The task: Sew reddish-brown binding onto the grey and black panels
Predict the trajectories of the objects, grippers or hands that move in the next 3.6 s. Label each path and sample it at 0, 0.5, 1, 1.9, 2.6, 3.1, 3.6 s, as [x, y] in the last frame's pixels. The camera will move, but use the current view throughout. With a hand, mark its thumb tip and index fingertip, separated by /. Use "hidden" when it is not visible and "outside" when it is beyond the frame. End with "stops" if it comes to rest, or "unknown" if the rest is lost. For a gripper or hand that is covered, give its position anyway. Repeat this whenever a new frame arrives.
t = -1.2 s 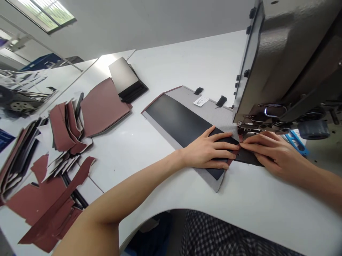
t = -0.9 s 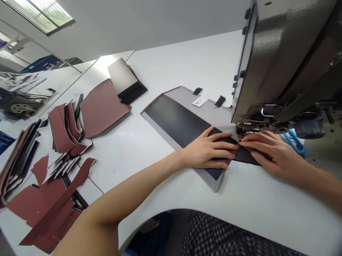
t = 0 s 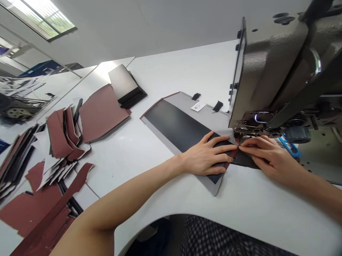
grey and black panel with reddish-brown binding: [188, 132] [188, 131] [187, 124] [180, 148] [184, 139] [183, 139] [183, 136]
left hand: [226, 172]/[231, 161] [225, 173]/[231, 163] [227, 158]/[231, 150] [232, 157]/[241, 151] [189, 134]/[195, 126] [212, 162]/[222, 160] [217, 159]/[232, 159]
right hand: [253, 154]/[238, 149] [251, 157]/[237, 152] [253, 150]/[237, 141] [248, 175]/[241, 164] [246, 161]/[239, 154] [246, 159]/[237, 152] [239, 154]/[234, 154]

